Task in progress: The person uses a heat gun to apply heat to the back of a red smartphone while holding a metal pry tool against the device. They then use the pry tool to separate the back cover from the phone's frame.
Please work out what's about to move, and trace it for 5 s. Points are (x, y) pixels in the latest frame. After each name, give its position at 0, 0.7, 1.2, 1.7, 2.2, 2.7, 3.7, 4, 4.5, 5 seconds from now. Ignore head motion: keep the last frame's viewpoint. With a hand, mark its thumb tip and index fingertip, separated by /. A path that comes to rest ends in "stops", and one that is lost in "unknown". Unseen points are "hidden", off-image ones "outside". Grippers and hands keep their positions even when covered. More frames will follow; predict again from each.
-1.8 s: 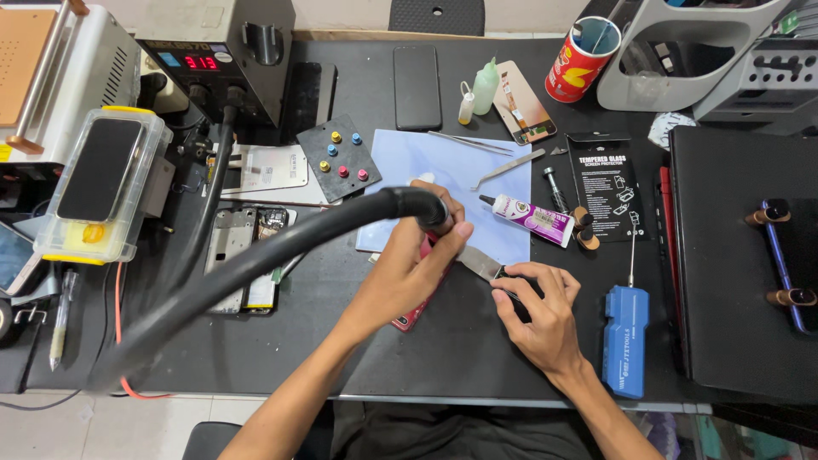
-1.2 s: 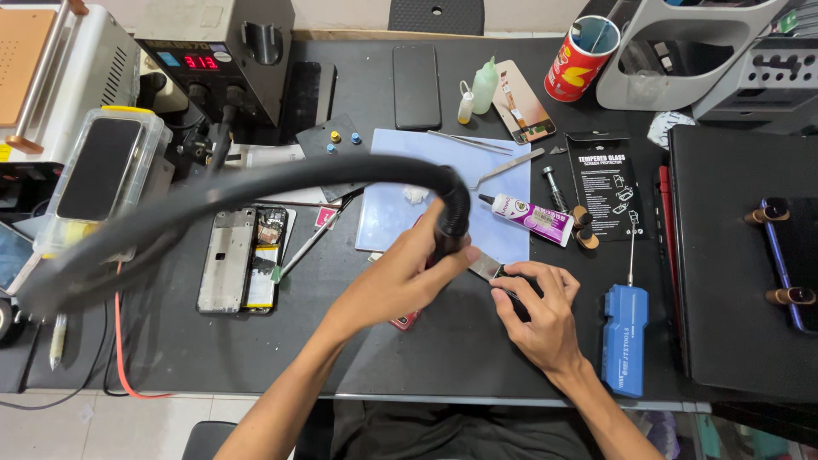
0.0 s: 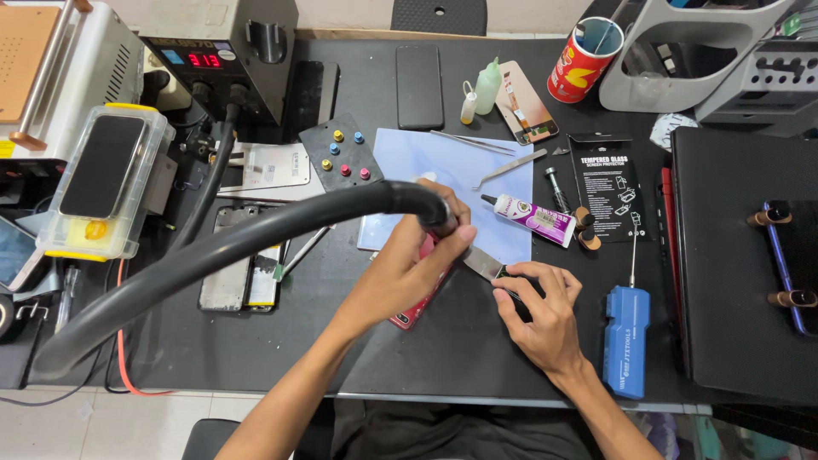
black heat gun with hose: (437, 216) (453, 224) (438, 215) (450, 231) (426, 215) (433, 212) (398, 159) (392, 144) (317, 90) (395, 167)
flat metal pry tool with black handle: (495, 272) (496, 273) (494, 273) (495, 274) (494, 273) (493, 273) (474, 255) hidden hidden hidden
left hand: (470, 235)/(458, 222) (472, 259)/(463, 236) (471, 237)/(457, 228) (466, 268)/(465, 239) (462, 231)/(448, 220) (463, 225)/(449, 213) (410, 211)/(423, 178) (408, 200)/(424, 148) (381, 188)/(368, 168) (413, 189)/(371, 173)
right hand: (497, 295)/(499, 285) (498, 296)/(498, 286) (498, 295)/(499, 284) (498, 295)/(498, 286) (498, 295)/(499, 284) (498, 295)/(498, 284) (464, 289)/(453, 281) (399, 243)/(388, 251) (312, 159)/(310, 157) (367, 218)/(327, 238)

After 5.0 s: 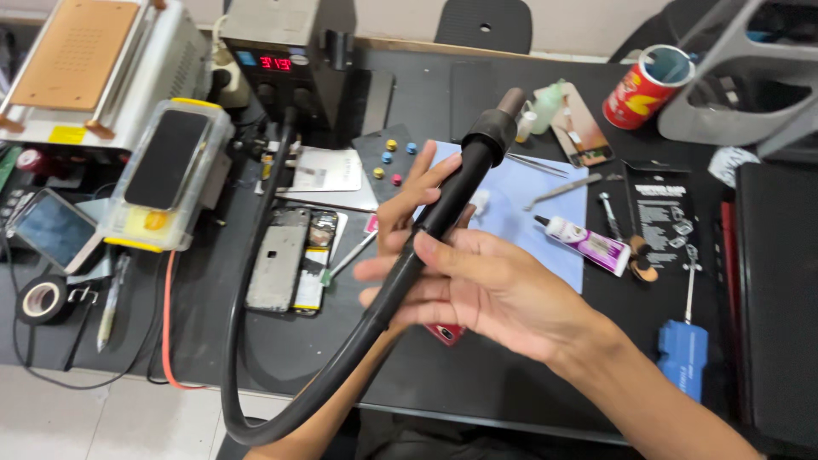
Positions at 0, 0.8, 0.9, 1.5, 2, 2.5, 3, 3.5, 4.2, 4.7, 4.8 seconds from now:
black heat gun with hose: (461, 183) (489, 211) (492, 209) (484, 194) (479, 193) (500, 208) (465, 182) (494, 204) (480, 205) (464, 184) (462, 183)
left hand: (471, 205)/(434, 186) (493, 222)/(492, 182) (494, 216)/(496, 174) (496, 215)/(500, 173) (495, 210)/(498, 172) (519, 219)/(510, 192) (482, 204)/(469, 186) (510, 219)/(503, 200) (497, 207)/(489, 189) (483, 201)/(471, 188) (482, 202)/(468, 189)
right hand: (437, 233)/(388, 248) (550, 323)/(541, 315) (550, 324)/(541, 317) (554, 327)/(545, 320) stops

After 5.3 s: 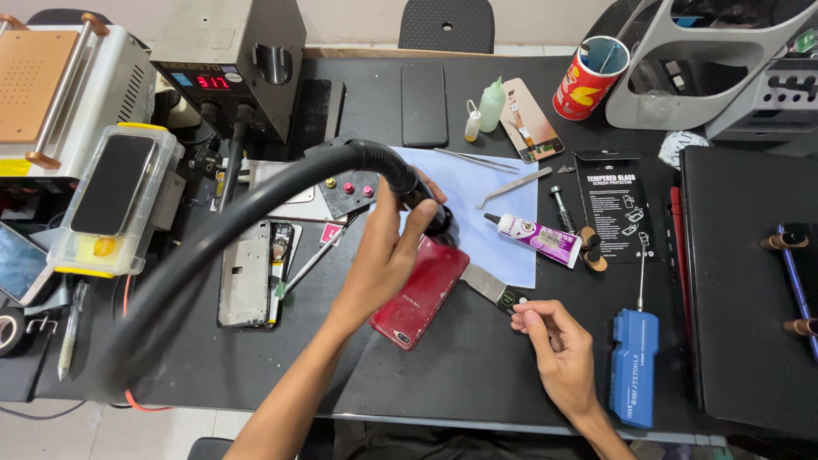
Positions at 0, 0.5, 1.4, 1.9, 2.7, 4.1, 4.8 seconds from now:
black heat gun with hose: (421, 199) (407, 200) (412, 193) (404, 205) (457, 236) (281, 66) (272, 77)
left hand: (432, 203)/(428, 186) (422, 208)/(410, 193) (430, 206)/(426, 192) (422, 216)/(409, 179) (465, 253)/(475, 223) (407, 263)/(406, 233) (433, 279)/(417, 241)
right hand: (528, 318)/(519, 310) (527, 318)/(518, 310) (527, 317)/(518, 309) (528, 316)/(519, 310) (524, 320)/(512, 315) (280, 138)/(285, 139) (447, 236)/(435, 229)

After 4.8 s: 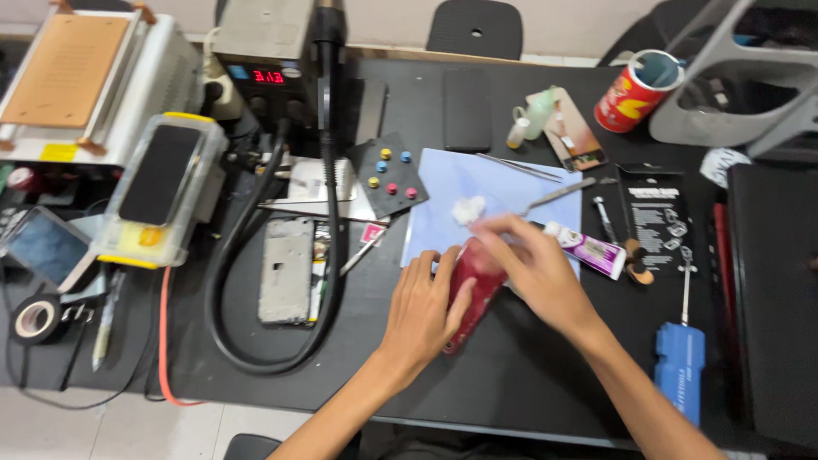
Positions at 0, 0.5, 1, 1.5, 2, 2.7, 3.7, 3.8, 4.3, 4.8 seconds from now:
red smartphone: (472, 289) (474, 281) (487, 284) (473, 286) (474, 286) (484, 271) (512, 290) (513, 291) (515, 299) (508, 311)
flat metal pry tool with black handle: (555, 296) (555, 296) (555, 296) (569, 292) (603, 314) (622, 296) (608, 302) (608, 301) (603, 304) (600, 305)
left hand: (468, 284)/(454, 246) (478, 306)/(460, 237) (488, 301)/(463, 227) (481, 288)/(461, 226) (481, 288)/(461, 226) (490, 303)/(461, 219) (501, 330)/(488, 249) (502, 332)/(491, 252) (509, 338)/(510, 266) (513, 346)/(528, 282)
right hand: (487, 241)/(472, 234) (533, 325)/(496, 315) (548, 292)/(530, 266) (547, 310)/(569, 274) (565, 322)/(566, 305) (589, 312)/(588, 298) (573, 315)/(578, 298) (573, 315)/(577, 297) (567, 315)/(569, 297) (566, 315)/(567, 298)

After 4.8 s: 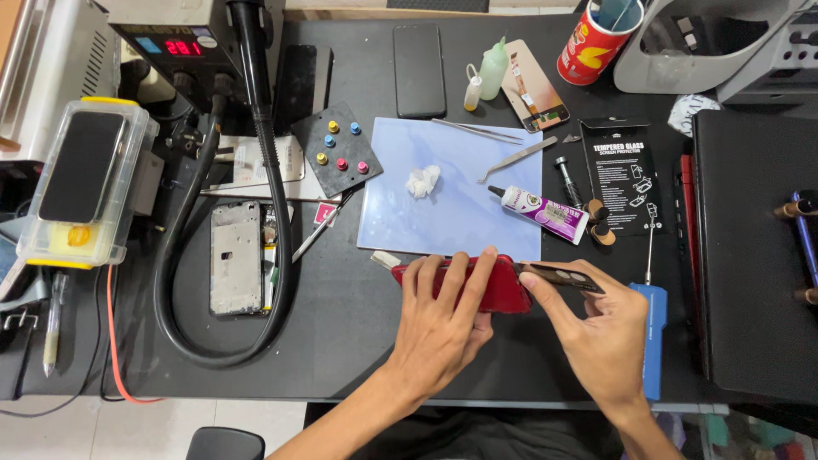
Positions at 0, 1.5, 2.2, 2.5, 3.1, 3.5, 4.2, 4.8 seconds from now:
flat metal pry tool with black handle: (544, 273) (545, 273) (574, 260) (561, 268) (551, 280) (547, 289) (556, 268) (539, 284)
left hand: (481, 316)/(488, 251) (482, 318)/(492, 254) (476, 311)/(479, 258) (476, 314)/(482, 264) (478, 316)/(484, 264) (474, 315)/(483, 264) (478, 312)/(484, 279) (473, 311)/(483, 312)
right hand: (528, 282)/(529, 264) (533, 284)/(529, 261) (555, 276)/(554, 260) (548, 279)/(547, 260) (537, 286)/(530, 266) (538, 294)/(524, 270) (540, 280)/(538, 261) (524, 290)/(523, 268)

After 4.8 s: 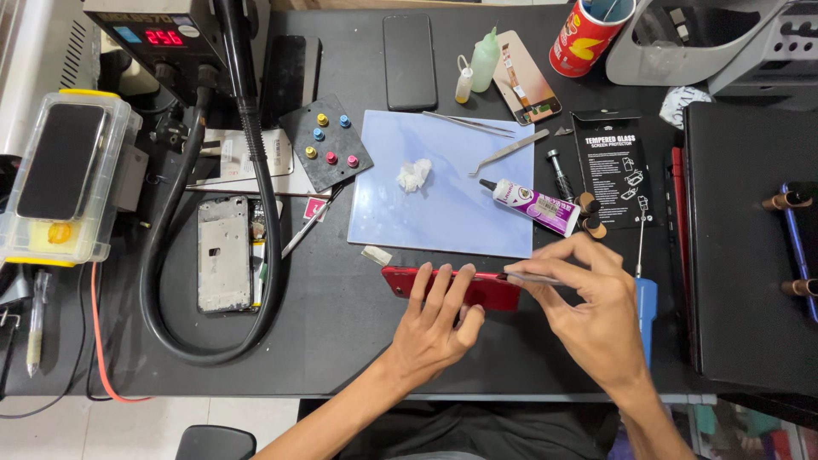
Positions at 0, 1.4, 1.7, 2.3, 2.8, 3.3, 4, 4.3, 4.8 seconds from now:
red smartphone: (452, 286) (401, 237) (400, 235) (401, 236) (399, 234) (399, 232) (399, 231) (404, 231) (397, 229)
flat metal pry tool with black handle: (530, 277) (542, 280) (491, 271) (478, 273) (474, 291) (480, 288) (474, 286) (473, 292) (493, 289)
left hand: (465, 304)/(475, 305) (420, 244)/(388, 183) (417, 238)/(376, 183) (418, 249)/(384, 188) (414, 240)/(369, 188) (418, 245)/(364, 189) (421, 251)/(363, 185) (427, 252)/(368, 188) (418, 246)/(360, 184)
right hand: (516, 283)/(514, 261) (486, 277)/(493, 265) (451, 270)/(456, 261) (440, 268)/(443, 255) (443, 284)/(446, 274) (444, 280)/(450, 271) (441, 282)/(442, 272) (442, 285)/(445, 272) (455, 284)/(462, 281)

